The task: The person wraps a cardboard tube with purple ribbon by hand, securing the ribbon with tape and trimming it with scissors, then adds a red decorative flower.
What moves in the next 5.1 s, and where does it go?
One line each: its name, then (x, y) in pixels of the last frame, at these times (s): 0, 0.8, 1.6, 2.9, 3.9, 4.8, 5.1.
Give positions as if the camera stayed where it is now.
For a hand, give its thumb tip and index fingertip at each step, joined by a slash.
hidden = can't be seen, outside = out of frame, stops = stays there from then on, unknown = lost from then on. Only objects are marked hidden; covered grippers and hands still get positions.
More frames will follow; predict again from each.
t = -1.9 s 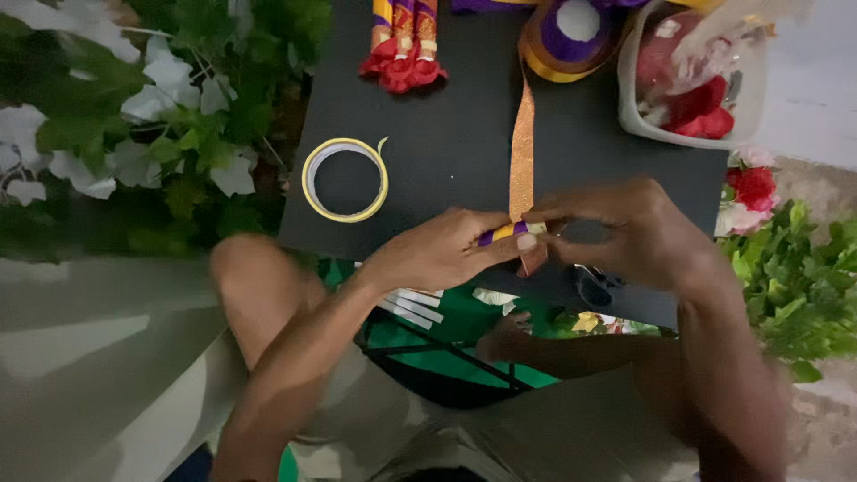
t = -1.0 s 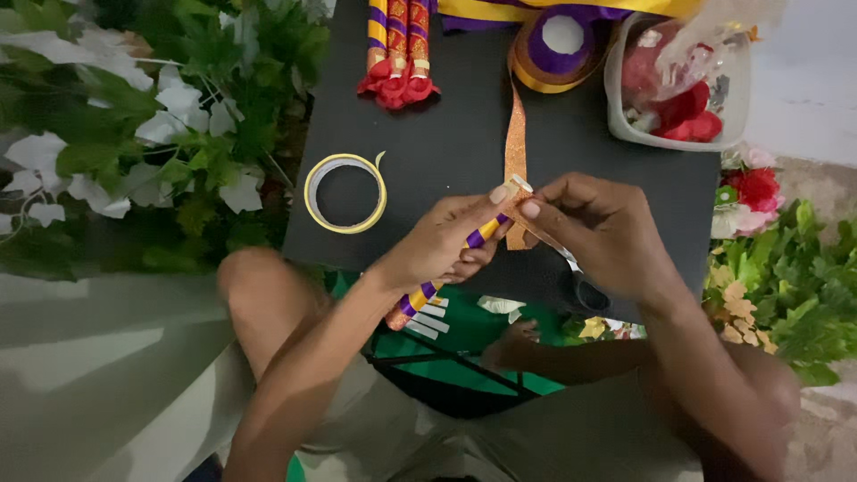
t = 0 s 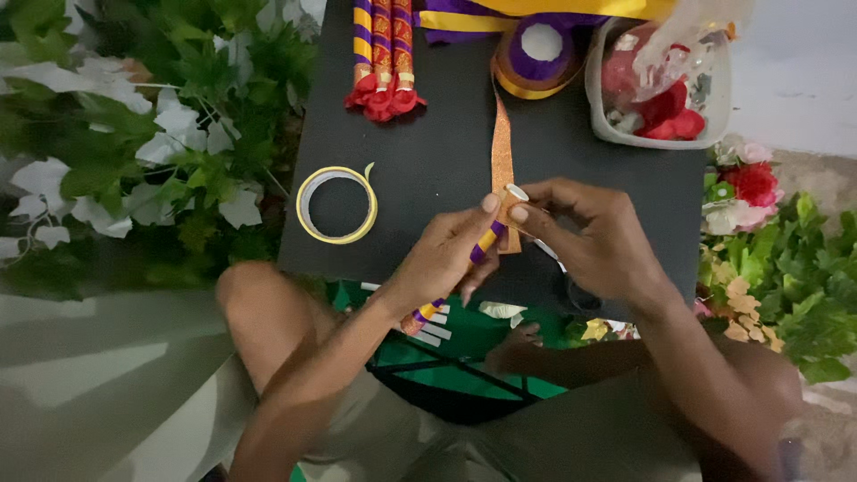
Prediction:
purple and yellow striped tube: (466, 262) (461, 261) (463, 276) (463, 270) (464, 264) (467, 277) (464, 280)
left hand: (495, 201)/(502, 256) (479, 188)/(484, 248) (478, 193)/(481, 261) (471, 184)/(485, 247) (486, 191)/(494, 244) (474, 191)/(483, 256) (471, 193)/(478, 260)
right hand: (518, 212)/(507, 199) (519, 206)/(515, 208) (510, 220)/(496, 205) (510, 203)/(512, 224) (501, 202)/(499, 197) (510, 208)/(513, 218) (502, 216)/(492, 209)

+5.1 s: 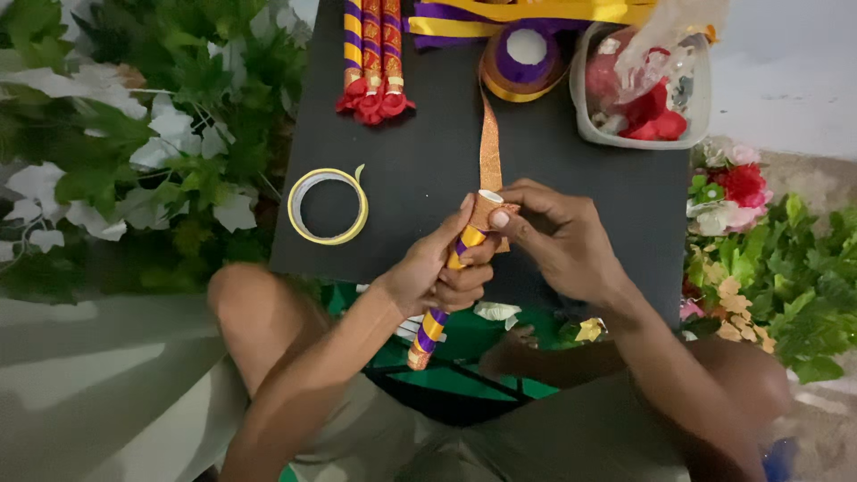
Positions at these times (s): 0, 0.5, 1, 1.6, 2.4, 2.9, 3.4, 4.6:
purple and yellow striped tube: (453, 278) (454, 267) (455, 272) (456, 282) (442, 271) (294, 246) (347, 291) (342, 426)
yellow tape roll: (328, 206) (328, 206) (328, 206) (328, 206) (328, 206) (328, 206) (324, 209) (340, 341)
left hand: (459, 193)/(467, 259) (473, 193)/(487, 249) (465, 184)/(477, 249) (464, 191)/(479, 262) (480, 194)/(485, 235) (295, 156)/(324, 196) (384, 249)/(371, 259) (328, 347)/(359, 363)
right hand: (488, 215)/(479, 209) (491, 208)/(488, 205) (493, 202)/(495, 213) (490, 212)/(485, 217) (493, 199)/(492, 215) (449, 230)/(459, 213) (367, 175)/(362, 164) (365, 269)/(387, 272)

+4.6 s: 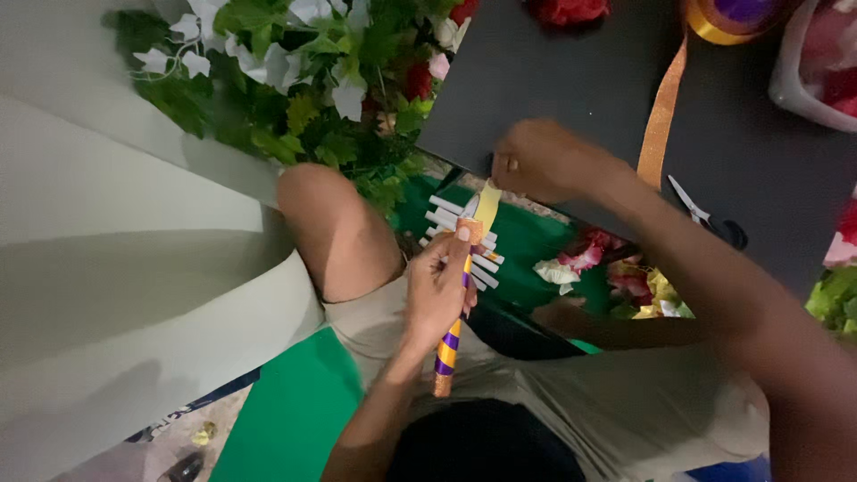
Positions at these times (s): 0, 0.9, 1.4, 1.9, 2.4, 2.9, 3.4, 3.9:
black-handled scissors: (704, 220) (704, 220) (704, 220) (704, 220) (713, 252) (579, 244) (549, 222) (541, 217)
right hand: (497, 174)/(515, 184) (495, 172)/(519, 180) (524, 191)/(534, 177) (730, 275)/(753, 246) (724, 291)/(743, 283) (577, 242)/(615, 280) (543, 215)/(582, 249) (550, 224)/(573, 249)

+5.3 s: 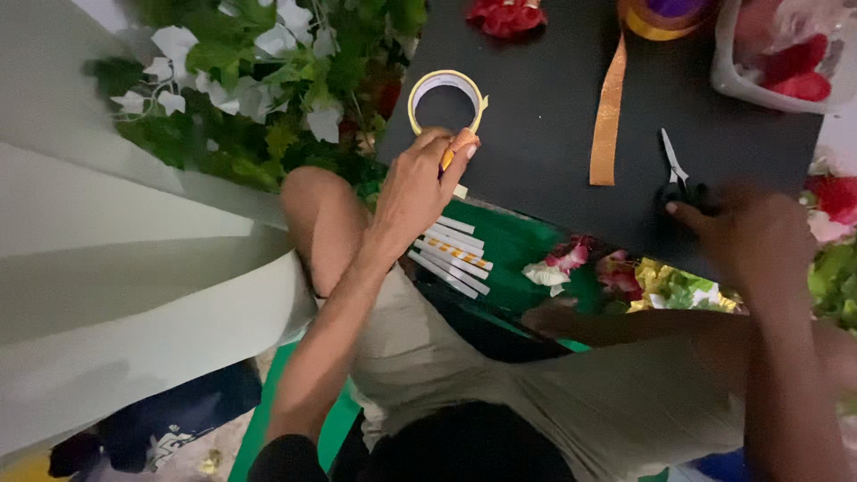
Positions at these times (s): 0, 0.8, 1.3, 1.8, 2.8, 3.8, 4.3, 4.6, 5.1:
purple and yellow striped tube: (428, 187) (402, 277) (420, 265) (580, 157) (582, 147) (584, 149) (571, 156) (564, 164) (590, 174)
small piece of yellow tape: (461, 191) (459, 188) (466, 186) (654, 68) (627, 58) (632, 63) (614, 78) (615, 90) (654, 111)
left hand: (470, 152)/(470, 142) (404, 202)/(427, 223) (419, 193)/(438, 213) (611, 54)/(622, 97) (597, 74)/(619, 93) (605, 82)/(625, 103) (588, 86)/(603, 126) (598, 80)/(609, 130) (637, 114)/(637, 152)
right hand: (671, 207)/(716, 217) (466, 199)/(465, 201) (472, 191)/(467, 198) (656, 74)/(647, 83) (613, 71)/(615, 82) (616, 76)/(617, 90) (604, 86)/(597, 76) (620, 95)/(611, 86) (810, 58)/(804, 72)

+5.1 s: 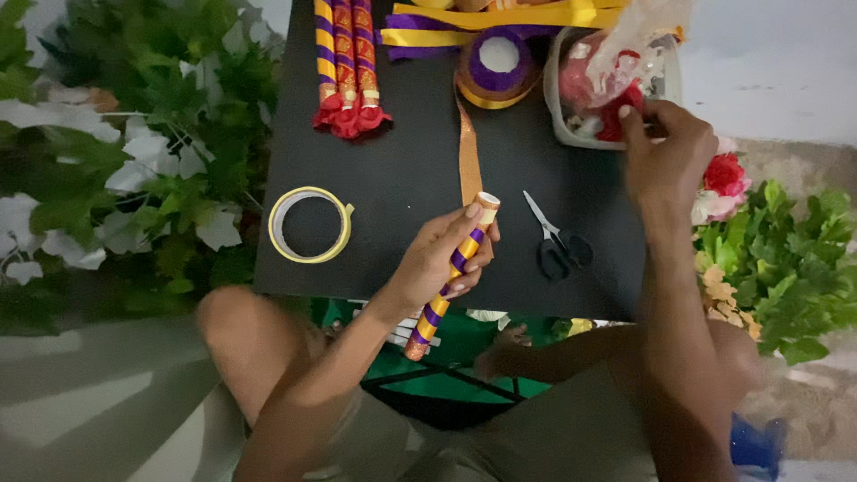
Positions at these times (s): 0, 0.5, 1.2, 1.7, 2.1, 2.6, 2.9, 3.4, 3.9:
red fabric flower: (620, 114) (620, 109) (696, 87) (482, 185) (465, 219) (486, 229) (493, 230) (493, 233) (486, 241)
small white flower pin: hidden hidden hidden hidden hidden hidden (658, 102) (657, 91) (566, 163)
left hand: (477, 213)/(491, 243) (487, 213)/(496, 249) (485, 220)/(509, 247) (445, 194)/(490, 254) (436, 198)/(475, 261) (467, 216)/(459, 268) (479, 220)/(468, 266) (478, 223)/(465, 267) (474, 228)/(456, 276)
right hand: (628, 106)/(628, 117) (607, 113)/(623, 122) (716, 74)/(705, 87) (500, 194)/(508, 190) (475, 245)/(482, 239) (627, 108)/(624, 115) (644, 108)/(651, 90) (667, 91)/(657, 90) (579, 152)/(580, 163)

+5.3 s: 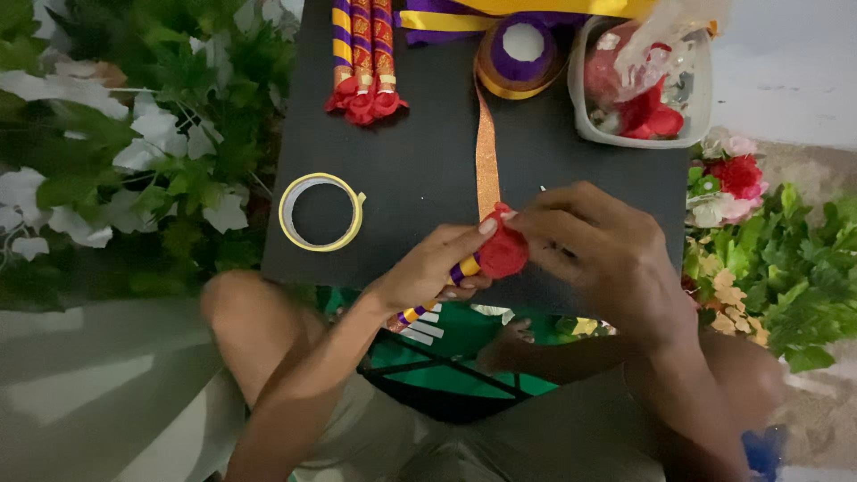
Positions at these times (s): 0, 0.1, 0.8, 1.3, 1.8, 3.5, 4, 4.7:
purple and yellow striped tube: (453, 278) (451, 279) (441, 287) (434, 284) (447, 298) hidden hidden (352, 78)
red fabric flower: (502, 244) (502, 247) (495, 237) (505, 253) (534, 295) hidden hidden (363, 111)
small white flower pin: (510, 217) (510, 223) (503, 217) (510, 237) hidden hidden hidden hidden
left hand: (491, 228)/(489, 270) (493, 225)/(478, 276) (477, 260)/(489, 253) (502, 253)/(507, 264) (516, 306)/(510, 318) unknown
right hand: (522, 240)/(512, 221) (522, 240)/(517, 217) (518, 274)/(504, 216) (525, 253)/(511, 245) (533, 306)/(504, 268) unknown

